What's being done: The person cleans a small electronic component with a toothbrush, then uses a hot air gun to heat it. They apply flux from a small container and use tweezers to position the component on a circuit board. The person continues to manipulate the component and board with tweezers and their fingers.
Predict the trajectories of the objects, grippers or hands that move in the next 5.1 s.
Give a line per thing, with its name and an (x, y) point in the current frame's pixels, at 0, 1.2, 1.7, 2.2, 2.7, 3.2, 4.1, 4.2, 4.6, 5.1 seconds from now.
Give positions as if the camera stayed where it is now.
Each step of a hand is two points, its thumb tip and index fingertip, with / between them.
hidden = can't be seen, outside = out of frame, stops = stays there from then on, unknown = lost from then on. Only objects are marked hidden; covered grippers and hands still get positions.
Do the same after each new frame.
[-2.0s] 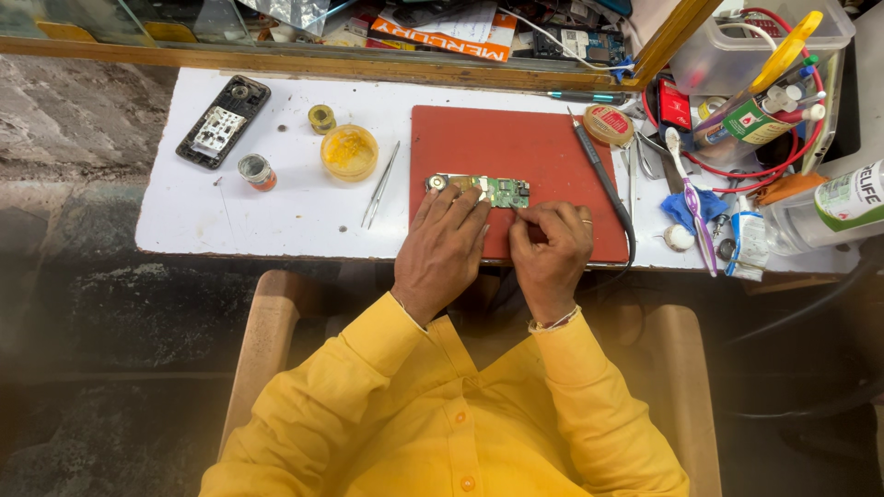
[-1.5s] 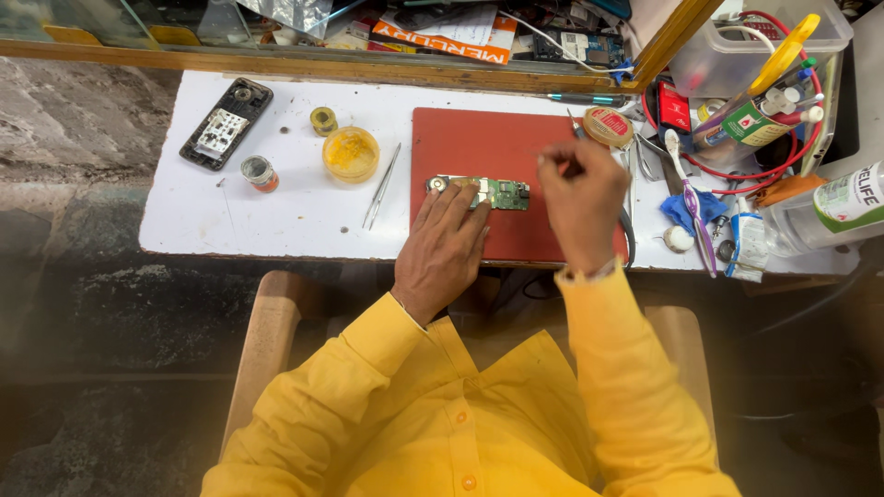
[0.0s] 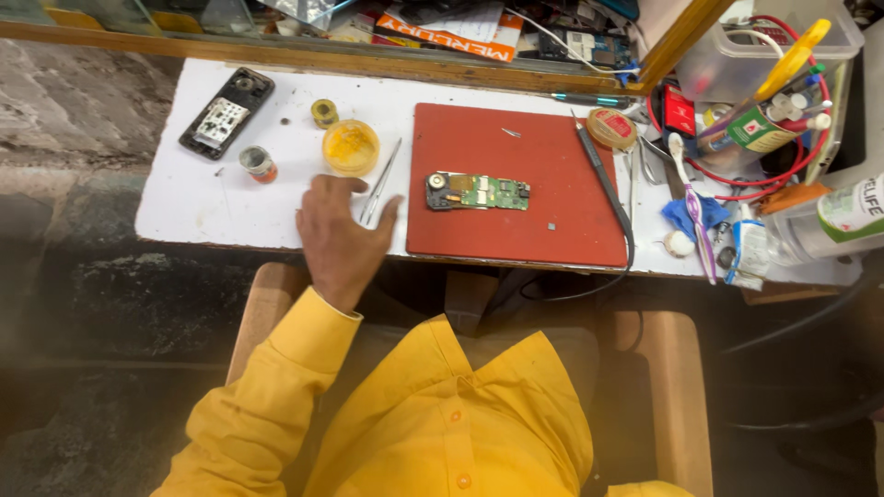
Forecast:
round yellow flux container: (351, 148) (351, 148) (351, 148) (355, 144) (431, 185) (431, 190) (397, 170) (359, 161) (329, 161) (329, 161)
metal tweezers: (381, 181) (299, 163) (295, 165) stops
small thin metal blade: (511, 134) (507, 127) (558, 154) (629, 193) (510, 221) (448, 191) (494, 206) (507, 207) (521, 205) (515, 195)
left hand: (391, 199)/(358, 185) (288, 185)/(280, 190) (371, 176)/(309, 132) (383, 165)/(324, 121) (435, 213)/(418, 144) (429, 219)/(423, 150) (419, 195)/(373, 135) (390, 183)/(331, 131) (371, 179)/(320, 129) (485, 230)/(485, 200)
right hand: outside (509, 133)/(521, 130) (510, 132)/(518, 131) (631, 205)/(632, 193) (521, 230)/(523, 219) (465, 200)/(459, 187) (508, 214)/(507, 205) (520, 218)/(519, 209) (527, 210)/(528, 202) (518, 202)/(521, 195)

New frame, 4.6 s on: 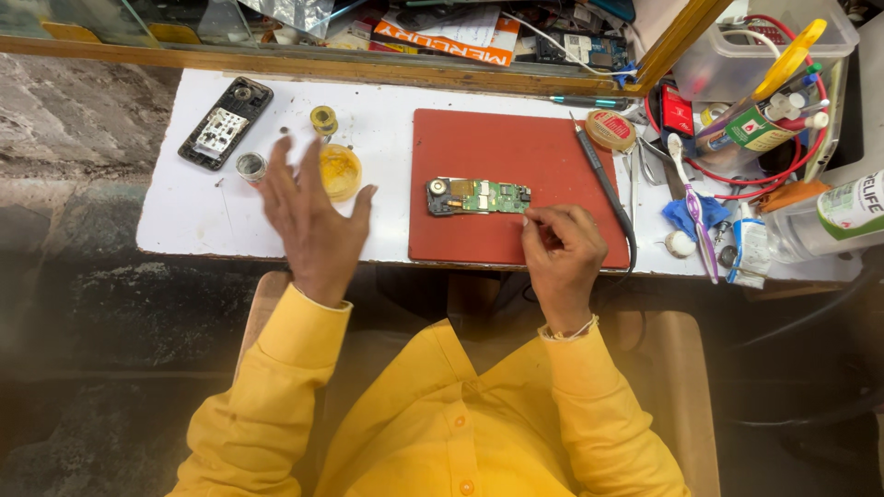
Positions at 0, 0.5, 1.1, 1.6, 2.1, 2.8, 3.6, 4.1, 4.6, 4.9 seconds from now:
left hand: (373, 190)/(323, 141) (488, 239)/(487, 209) stops

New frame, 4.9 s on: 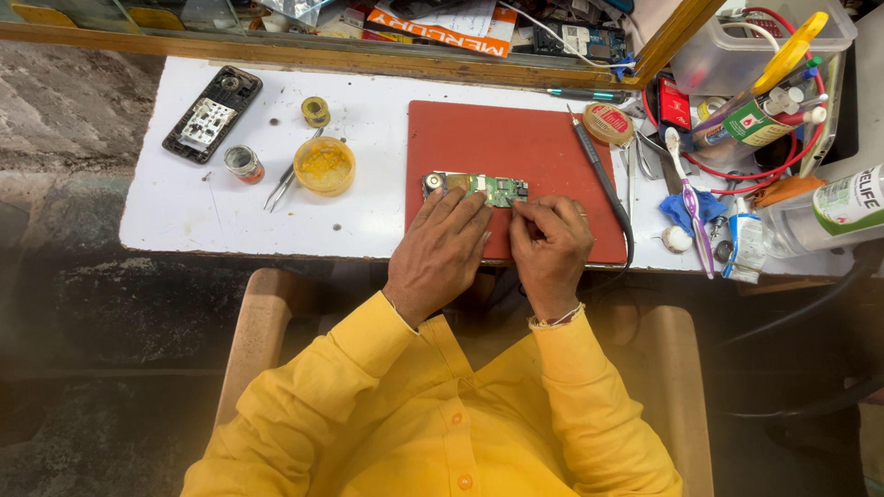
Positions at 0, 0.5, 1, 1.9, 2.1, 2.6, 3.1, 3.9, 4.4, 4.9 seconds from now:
small thin metal blade: (512, 202) (514, 204) (512, 206) (510, 203) (508, 204) (514, 203) (507, 202) (575, 228) (563, 229) (556, 228)
left hand: (487, 234)/(486, 204) (485, 235)/(485, 204) (485, 235)/(485, 205) (486, 235)/(485, 204) (485, 235)/(484, 204) (486, 235)/(485, 205) (485, 236)/(485, 204) (492, 238)/(494, 215) (534, 250)/(537, 228) (530, 252)/(538, 225)
right hand: (517, 211)/(517, 205) (518, 211)/(519, 207) (518, 214)/(517, 210) (516, 212)/(515, 206) (516, 213)/(516, 210) (520, 212)/(520, 209) (515, 213)/(515, 207) (585, 239)/(590, 230) (568, 237)/(571, 230) (562, 236)/(564, 231)

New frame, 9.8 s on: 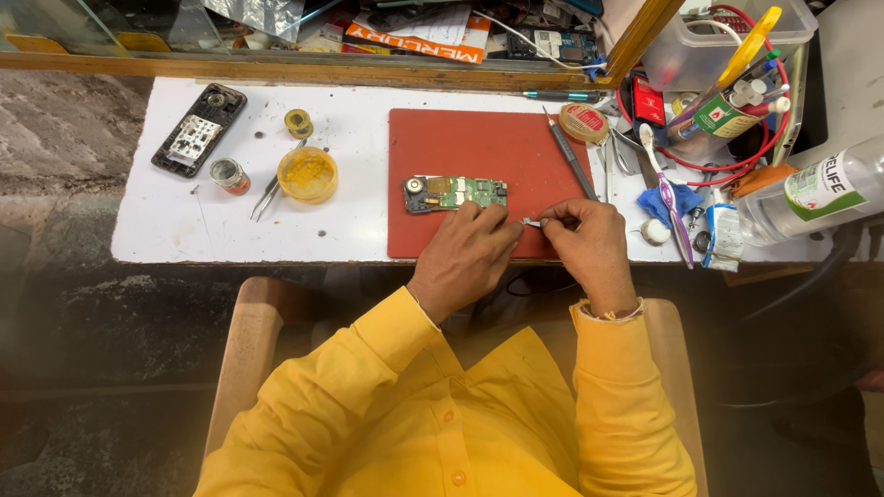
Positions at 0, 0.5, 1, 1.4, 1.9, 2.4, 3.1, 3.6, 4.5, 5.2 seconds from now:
round yellow flux container: (307, 175) (307, 175) (307, 175) (307, 175) (307, 175) (331, 182) (456, 246) (462, 252) (459, 248) (318, 181)
small thin metal blade: (535, 224) (537, 221) (533, 221) (548, 211) (565, 218) (521, 235) (481, 262) (479, 260) (486, 263) (540, 218)
left hand: (509, 248)/(516, 228) (505, 252)/(517, 225) (504, 252)/(518, 225) (504, 252)/(517, 227) (392, 190)/(334, 156) (363, 202)/(303, 156) (439, 282)/(468, 217) (454, 276)/(477, 227) (445, 278)/(469, 222) (349, 202)/(285, 157)
right hand: (547, 220)/(546, 216) (548, 217)/(547, 214) (544, 216)/(544, 214) (559, 213)/(557, 210) (573, 219)/(573, 214) (533, 239)/(534, 229) (495, 256)/(496, 245) (490, 260)/(490, 250) (502, 261)/(502, 257) (551, 225)/(554, 219)

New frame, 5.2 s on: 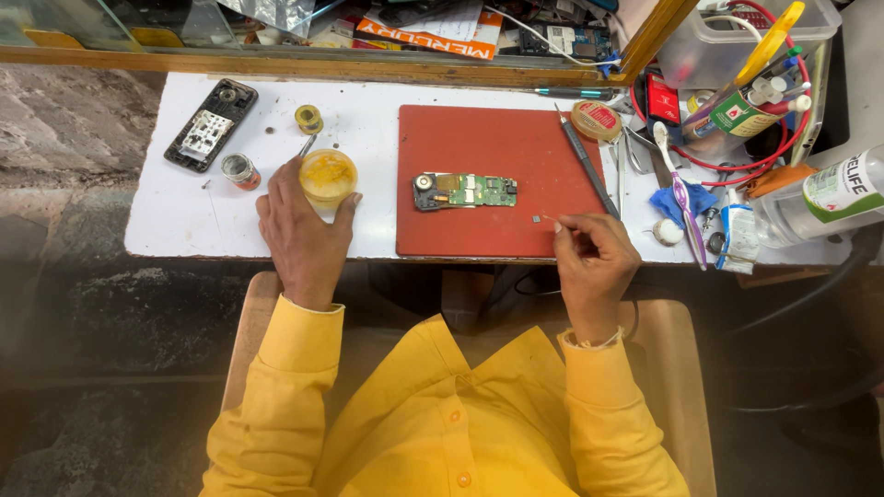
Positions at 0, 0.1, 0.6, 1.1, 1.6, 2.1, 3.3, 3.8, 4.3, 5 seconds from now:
tiny square silver component: (536, 218) (536, 218) (536, 218) (536, 220) (536, 220) (537, 219) hidden hidden (503, 226) (500, 235)
left hand: (358, 201)/(295, 155) (356, 203)/(291, 158) (501, 250)/(516, 230) (508, 246)/(524, 219) (509, 248)/(528, 222) (508, 248)/(528, 220) (474, 220)/(476, 208) (466, 224)/(464, 214) (494, 223)/(500, 227) (495, 230)/(494, 241)
right hand: (561, 225)/(564, 219) (557, 226)/(559, 220) (549, 226)/(551, 222) (556, 226)/(557, 219) (556, 225)/(555, 218) (560, 223)/(559, 216) (537, 225)/(542, 220) (534, 221)/(539, 219) (504, 232)/(510, 225) (508, 240)/(505, 222)

